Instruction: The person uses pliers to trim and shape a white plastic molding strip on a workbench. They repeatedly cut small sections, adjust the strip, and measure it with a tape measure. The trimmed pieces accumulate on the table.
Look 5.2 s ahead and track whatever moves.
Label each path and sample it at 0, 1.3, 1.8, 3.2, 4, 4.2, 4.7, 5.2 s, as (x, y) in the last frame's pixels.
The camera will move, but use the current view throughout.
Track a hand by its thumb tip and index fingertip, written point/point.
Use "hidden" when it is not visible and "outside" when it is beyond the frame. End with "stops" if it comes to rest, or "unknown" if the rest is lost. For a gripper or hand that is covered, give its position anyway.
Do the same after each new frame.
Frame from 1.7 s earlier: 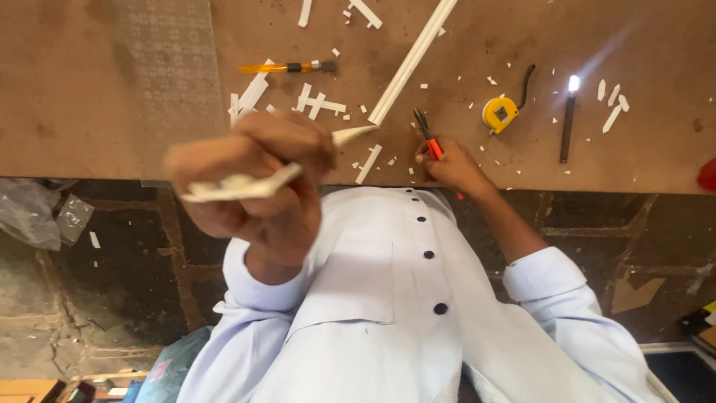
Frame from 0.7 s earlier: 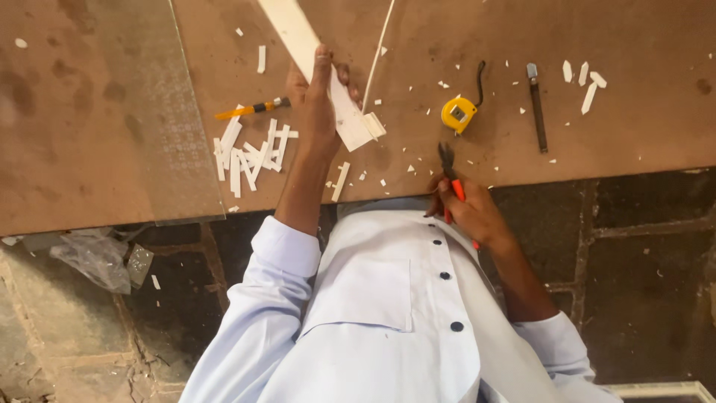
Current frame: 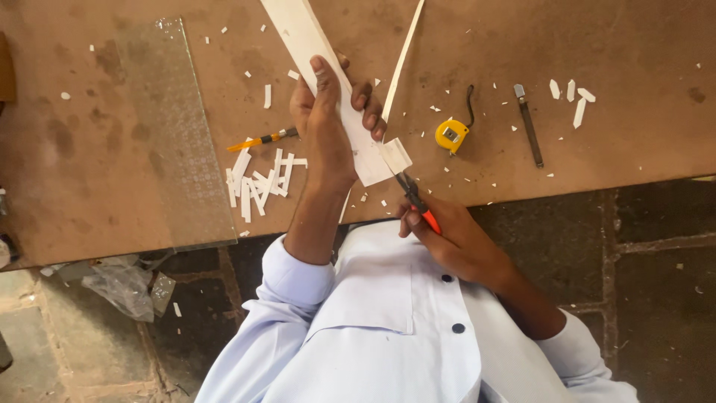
wide white plastic molding strip: (310, 50) (241, 74) (268, 93) (416, 118) (444, 80) (462, 79) (464, 67) (455, 83)
red-handled cutting pliers: (421, 208) (393, 220) (392, 241) (442, 206) (435, 208) (430, 208) (433, 204) (422, 210)
long thin white plastic offcut: (403, 58) (394, 89) (394, 103) (351, 212) (376, 175) (377, 174) hidden hidden
short ridged white plastic offcut: (396, 156) (359, 166) (364, 195) (337, 251) (362, 242) (374, 236) (368, 240) (366, 246)
left hand: (314, 58)/(344, 65) (271, 93)/(296, 89) (282, 102)/(312, 104) (374, 160)/(421, 120) (411, 126)/(438, 81) (443, 114)/(461, 63) (463, 122)/(452, 71) (457, 134)/(440, 101)
right hand: (408, 216)/(403, 218) (378, 221)/(382, 210) (378, 242)/(382, 235) (448, 205)/(437, 184) (424, 191)/(416, 157) (410, 205)/(425, 149) (434, 193)/(430, 164) (424, 192)/(416, 171)

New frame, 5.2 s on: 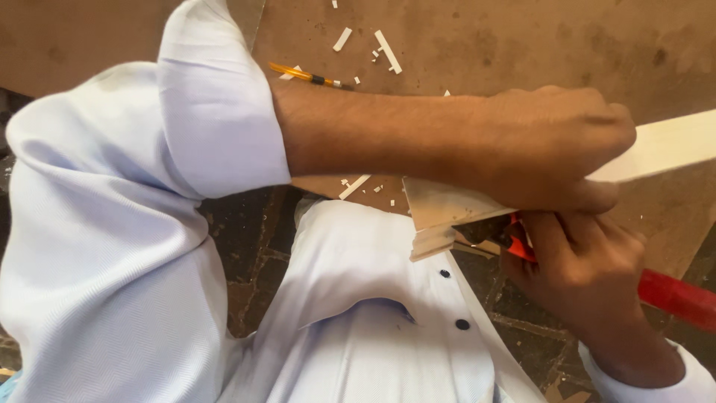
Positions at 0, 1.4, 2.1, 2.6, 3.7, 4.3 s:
wide white plastic molding strip: (632, 154) outside outside outside (454, 151) (350, 161)
red-handled cutting pliers: (512, 237) (536, 158) (500, 121) (611, 203) (523, 273) (482, 257)
short ridged white plastic offcut: (432, 243) (404, 115) (431, 148) (540, 206) hidden hidden
left hand: (610, 195)/(593, 158) outside outside outside (471, 180)/(451, 157) (401, 220)/(382, 162)
right hand: (520, 222)/(531, 203) (476, 168)/(495, 157) (432, 143)/(441, 130) (549, 191)/(556, 191) (508, 263)/(514, 245) (477, 250)/(487, 217)

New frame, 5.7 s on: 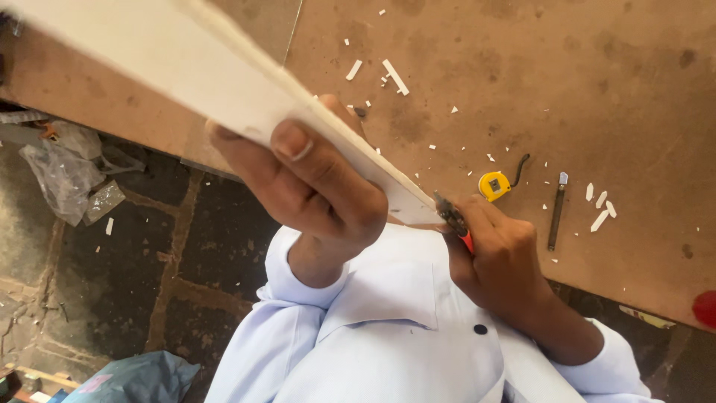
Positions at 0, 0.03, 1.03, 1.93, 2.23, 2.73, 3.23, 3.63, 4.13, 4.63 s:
wide white plastic molding strip: (235, 90) (234, 95) (270, 103) (185, 182) (175, 183) (219, 180) (223, 167) (365, 126) (437, 120) (432, 113)
red-handled cutting pliers: (459, 226) (458, 225) (449, 238) (426, 273) (426, 280) (451, 285) (444, 272) (444, 280) (455, 280) (460, 274)
left hand: (286, 134)/(293, 102) (285, 134)/(283, 100) (283, 137)/(296, 126) (235, 232)/(255, 186) (227, 238)/(242, 188) (267, 233)/(288, 187) (276, 209)/(284, 166) (366, 155)/(348, 114) (444, 125)/(425, 77) (425, 150)/(388, 82)
right hand: (450, 227)/(447, 208) (450, 226)/(447, 206) (449, 231)/(438, 211) (412, 261)/(420, 271) (412, 271)/(410, 260) (432, 260)/(432, 259) (429, 260)/(425, 245) (437, 267)/(429, 249) (430, 276)/(435, 257) (447, 271)/(456, 274)

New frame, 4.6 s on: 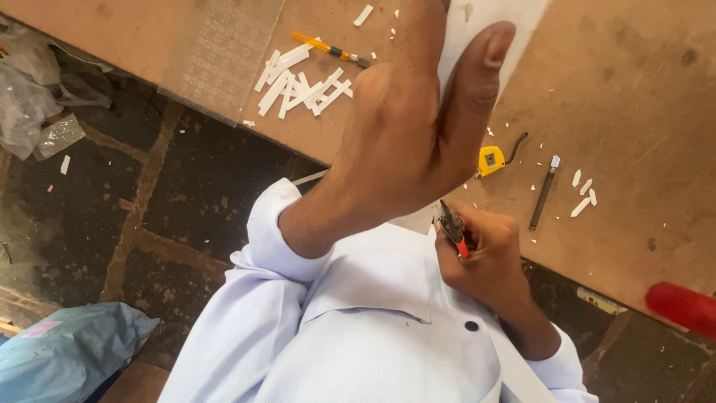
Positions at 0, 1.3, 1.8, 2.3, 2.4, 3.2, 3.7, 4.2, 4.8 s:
wide white plastic molding strip: (487, 22) outside outside (453, 9) (457, 25) (463, 51) (441, 58) (508, 43) (488, 140)
red-handled cutting pliers: (455, 235) (474, 215) (472, 207) (476, 215) (478, 216) (476, 217) (465, 212) (490, 224) (518, 289)
left hand: (470, 68)/outside (452, 30)/(435, 25) (438, 34)/(433, 48) (458, 64)/(455, 76) (460, 68)/(455, 82) (461, 79)/(455, 96) (435, 86)/(434, 98) (487, 79)/(476, 97) (505, 114)/(493, 127)
right hand: (443, 231)/(452, 234) (469, 219)/(475, 193) (461, 217)/(476, 202) (482, 239)/(487, 211) (482, 244)/(489, 206) (474, 254)/(484, 217) (457, 251)/(471, 212) (475, 265)/(494, 229) (509, 314)/(529, 282)

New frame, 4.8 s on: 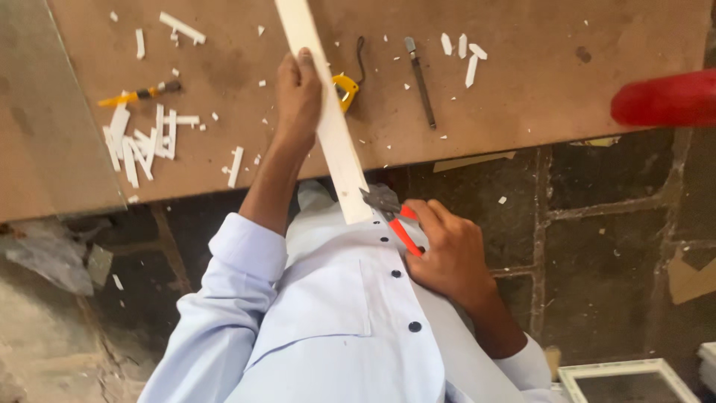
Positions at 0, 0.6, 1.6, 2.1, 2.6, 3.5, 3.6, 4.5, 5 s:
wide white plastic molding strip: (317, 78) (283, 26) (240, 72) (284, 57) (288, 59) (268, 70) stops
red-handled cutting pliers: (396, 218) (373, 171) (532, 91) stops
small white stick piece: (471, 72) (471, 72) (471, 72) (471, 72) (473, 67) (403, 129) (376, 139) hidden hidden
left hand: (307, 44)/(316, 61) (243, 1)/(264, 14) (255, 77)/(245, 77) (289, 96)/(259, 75) (337, 142)/(308, 115) (296, 130)/(291, 125) (293, 131)/(288, 125) (300, 125)/(290, 107) (301, 125)/(292, 106)
right hand: (410, 242)/(408, 204) (385, 194)/(385, 168) (516, 94)/(577, 65) (478, 103)/(506, 70) (472, 77)/(483, 73) (411, 140)/(417, 129) (386, 148)/(388, 139) (309, 129)/(312, 127) (308, 129)/(311, 128)

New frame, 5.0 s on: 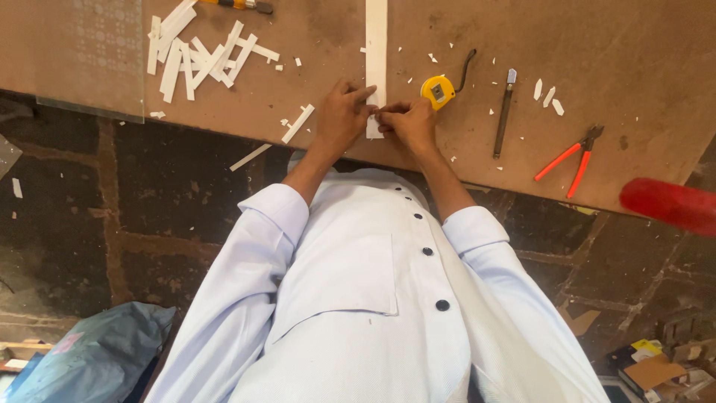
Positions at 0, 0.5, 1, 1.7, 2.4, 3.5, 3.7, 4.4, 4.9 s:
yellow tape measure: (437, 91) (437, 91) (435, 92) (429, 96) (443, 105) (426, 98) (428, 93) (427, 92) (414, 92)
left hand: (377, 106)/(377, 84) (378, 108)/(379, 84) (380, 113)/(382, 90) (339, 93)/(336, 75) (414, 140)/(415, 104) (355, 75)/(350, 78) (359, 81)/(352, 85) (374, 90)/(357, 87) (373, 92)/(349, 88)
right hand: (378, 112)/(379, 111) (385, 111)/(391, 108) (424, 102)/(443, 80) (418, 103)/(445, 75) (439, 101)/(432, 101) (410, 103)/(429, 89) (419, 99)/(430, 85) (416, 98)/(425, 82) (404, 97)/(413, 83)

